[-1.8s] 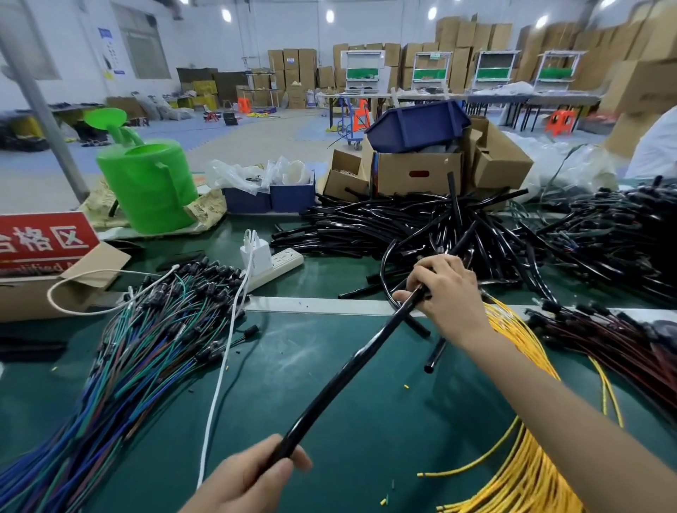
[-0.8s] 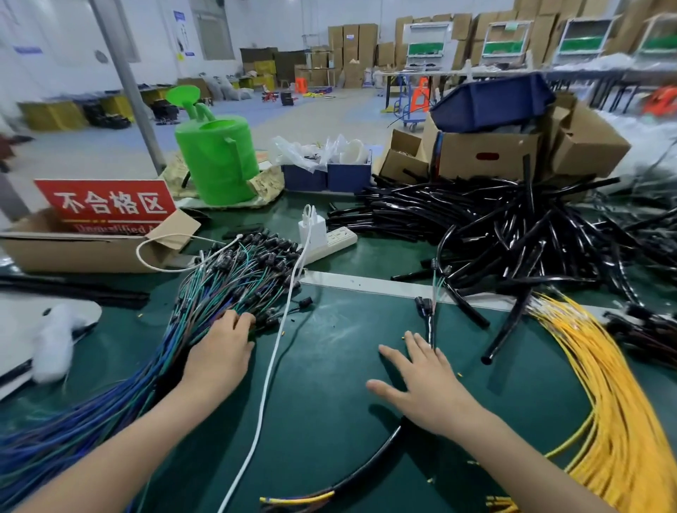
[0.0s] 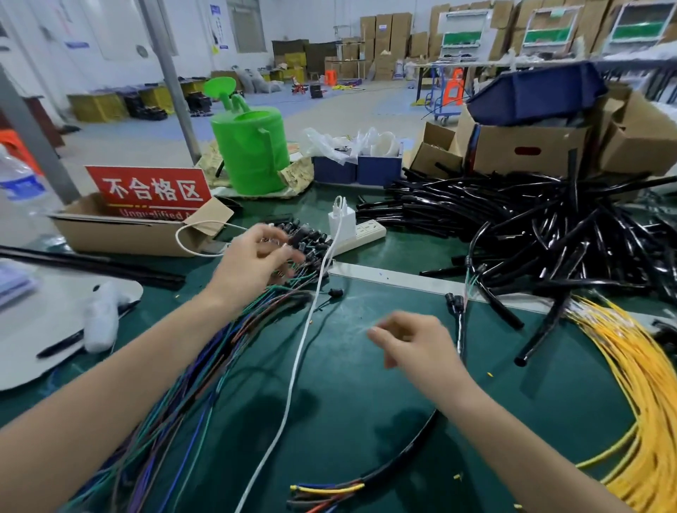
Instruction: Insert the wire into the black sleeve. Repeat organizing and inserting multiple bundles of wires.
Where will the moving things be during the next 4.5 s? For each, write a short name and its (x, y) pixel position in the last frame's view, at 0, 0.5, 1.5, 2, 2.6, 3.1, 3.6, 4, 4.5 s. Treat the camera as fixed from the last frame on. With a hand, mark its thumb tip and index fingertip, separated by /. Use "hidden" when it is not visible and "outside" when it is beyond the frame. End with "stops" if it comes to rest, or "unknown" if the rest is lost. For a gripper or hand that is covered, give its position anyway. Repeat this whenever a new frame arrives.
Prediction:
green, blue and brown wire bundle: (235, 328) (271, 326) (292, 363) (348, 334) (388, 345) (432, 388) (469, 378) (463, 379) (465, 374)
left hand: (290, 247)/(287, 241) (347, 260)/(362, 255) (295, 303)/(299, 277) (337, 338)/(357, 314) (330, 389)/(336, 415) (393, 429)/(396, 447) (427, 414)/(426, 429) (432, 414)/(427, 429) (424, 415)/(423, 431)
right hand: (367, 328)/(371, 342) (291, 298)/(296, 300) (315, 372)/(297, 354) (384, 288)/(380, 286) (495, 237)/(492, 240) (538, 293)/(531, 296) (625, 347)/(624, 350) (646, 363)/(647, 366) outside

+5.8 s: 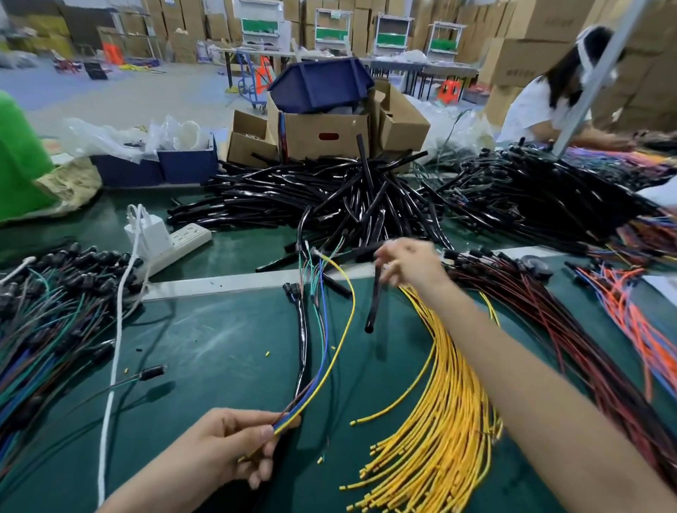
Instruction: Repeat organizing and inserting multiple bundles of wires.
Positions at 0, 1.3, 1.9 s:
dark red and black wire: hidden (296, 225) (308, 366)
left hand: (275, 447)/(300, 433) (281, 430)/(281, 449) (274, 418)/(287, 438)
right hand: (387, 249)/(378, 259) (385, 171)/(372, 174) (344, 269)/(339, 274)

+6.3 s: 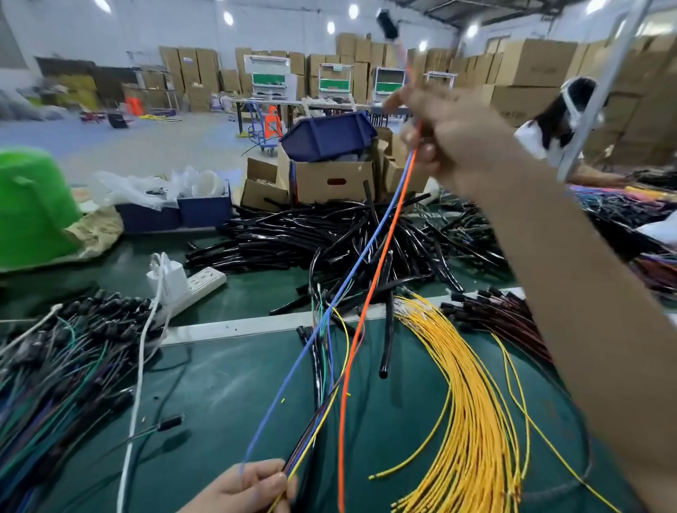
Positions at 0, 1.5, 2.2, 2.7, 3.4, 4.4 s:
green, blue and brown wire bundle: (326, 397) (313, 411) (356, 390) (363, 394) (371, 385) (370, 382)
yellow wire: (341, 381) (327, 385) (368, 382) (372, 387) (382, 383) (377, 378)
dark red and black wire: (336, 386) (323, 398) hidden hidden (406, 397) (408, 394)
orange and blue wire pair: (362, 291) (324, 395) (382, 390) (389, 396) (399, 391) (395, 383)
left hand: (298, 471)/(303, 489) (282, 485)/(291, 496) (232, 417)/(247, 410) (260, 414)/(280, 402) (288, 398)/(293, 376) (296, 423)/(312, 406)
right hand: (403, 90)/(390, 105) (356, 296)/(359, 304) (295, 421)/(281, 406) (304, 427)/(290, 413) (318, 409)/(317, 407) (316, 421)/(314, 421)

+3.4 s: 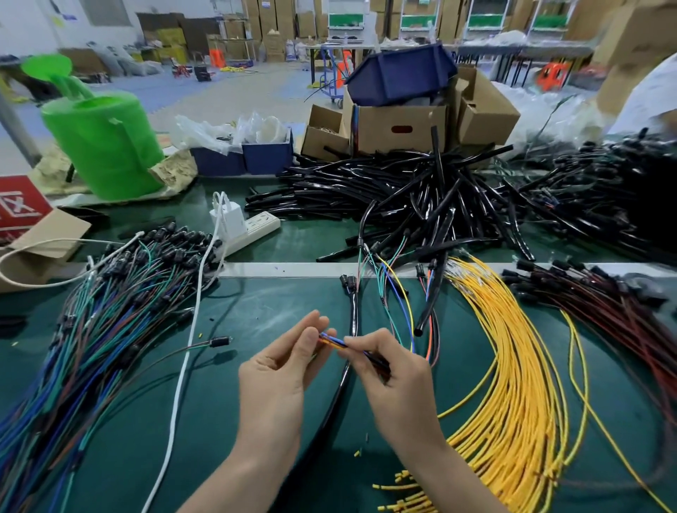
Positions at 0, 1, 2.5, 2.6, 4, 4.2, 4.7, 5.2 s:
green, blue and brown wire bundle: (400, 336) (398, 333) (419, 313) (420, 311) (413, 323) (414, 325) (409, 323) (403, 316)
yellow wire: (411, 336) (406, 330) (432, 313) (430, 309) (425, 322) (426, 325) (423, 322) (412, 312)
dark red and black wire: (436, 354) (438, 351) (482, 343) (482, 343) (474, 343) (477, 345) (473, 344) (453, 330)
orange and blue wire pair: (429, 347) (425, 338) (464, 333) (464, 327) (457, 334) (459, 337) (455, 335) (433, 313)
black sleeve tube: hidden hidden (364, 239) (243, 334) (213, 389) (214, 391) (232, 406) (245, 419)
left hand: (314, 334)/(321, 315) (318, 357)/(335, 345) (382, 234)/(396, 220) (347, 298)/(366, 300) (341, 363)/(346, 366) (341, 377)/(346, 376) (351, 379)/(358, 373) (352, 365)/(351, 374)
right hand: (343, 350)/(343, 348) (339, 360)/(336, 358) (369, 346)/(377, 349) (373, 340)/(381, 342) (369, 367)/(362, 363) (370, 375)/(362, 372) (367, 371)/(371, 372) (373, 333)/(377, 360)

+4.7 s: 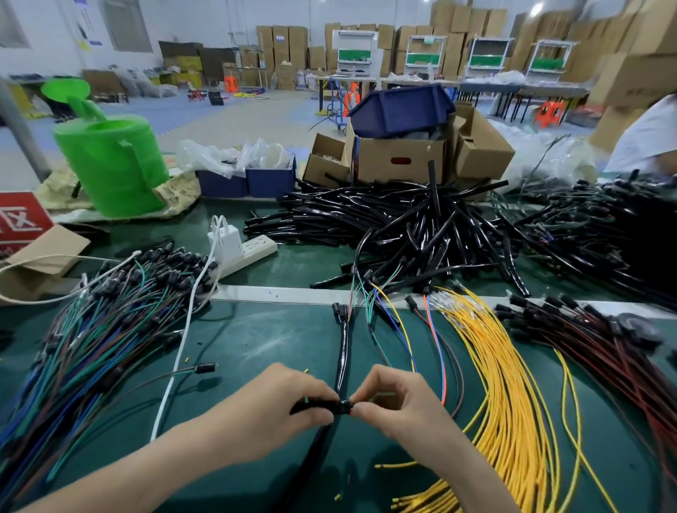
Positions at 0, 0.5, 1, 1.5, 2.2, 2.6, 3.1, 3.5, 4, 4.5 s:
green, blue and brown wire bundle: (398, 358) (388, 352) (315, 314) (336, 308) (301, 364) (321, 377) (327, 392) (353, 373) (380, 354) (361, 376)
yellow wire: (411, 358) (399, 348) hidden hidden (307, 352) (326, 369) (329, 389) (355, 369) (379, 350) hidden
dark red and black wire: (461, 383) (440, 368) hidden hidden (308, 370) (326, 380) hidden hidden hidden hidden
orange and blue wire pair: (443, 372) (420, 350) (326, 312) (359, 302) (311, 363) (327, 375) (330, 391) (358, 372) (384, 353) hidden
black sleeve tube: (212, 439) (221, 455) (141, 463) (132, 451) (144, 421) (150, 452) (163, 464) (196, 474) (232, 422) (261, 419)
left hand: (336, 415)/(344, 408) (336, 401)/(335, 410) (294, 329)/(291, 353) (285, 338)/(280, 361) (275, 369)/(257, 398) (307, 376)/(291, 408) (325, 390)/(310, 429) (333, 402)/(324, 426) (287, 386)/(284, 421) (307, 396)/(287, 436)
right hand: (353, 406)/(357, 408) (359, 369)/(363, 396) (340, 268)/(335, 297) (257, 295)/(252, 296) (328, 399)/(372, 362) (324, 380)/(344, 372) (309, 402)/(329, 383) (294, 486)/(299, 372) (390, 349)/(398, 344) (363, 388)/(358, 354)

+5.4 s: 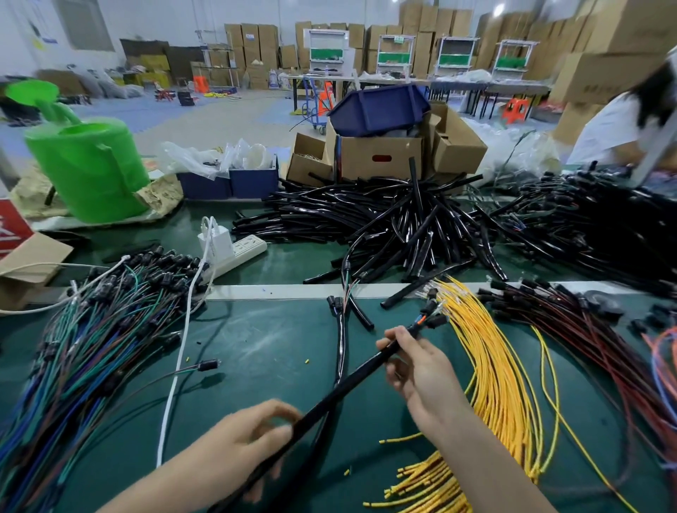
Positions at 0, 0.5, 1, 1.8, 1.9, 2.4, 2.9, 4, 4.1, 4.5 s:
green, blue and brown wire bundle: (336, 396) (317, 402) (300, 406) (300, 406) (285, 415) stops
black sleeve tube: (323, 407) (311, 411) (297, 413) (298, 418) (284, 424) stops
green, blue and brown wire bundle: hidden hidden hidden hidden hidden (80, 436) (74, 440) (37, 456) (32, 454) (59, 506)
right hand: (395, 331)/(384, 335) (357, 309)/(356, 313) (330, 330)/(354, 308) (313, 325)/(329, 300) (315, 326)/(329, 300) (312, 351)/(310, 332) (306, 350)/(300, 336) (281, 358)/(270, 366) (244, 351)/(229, 382) (159, 407)/(152, 419)

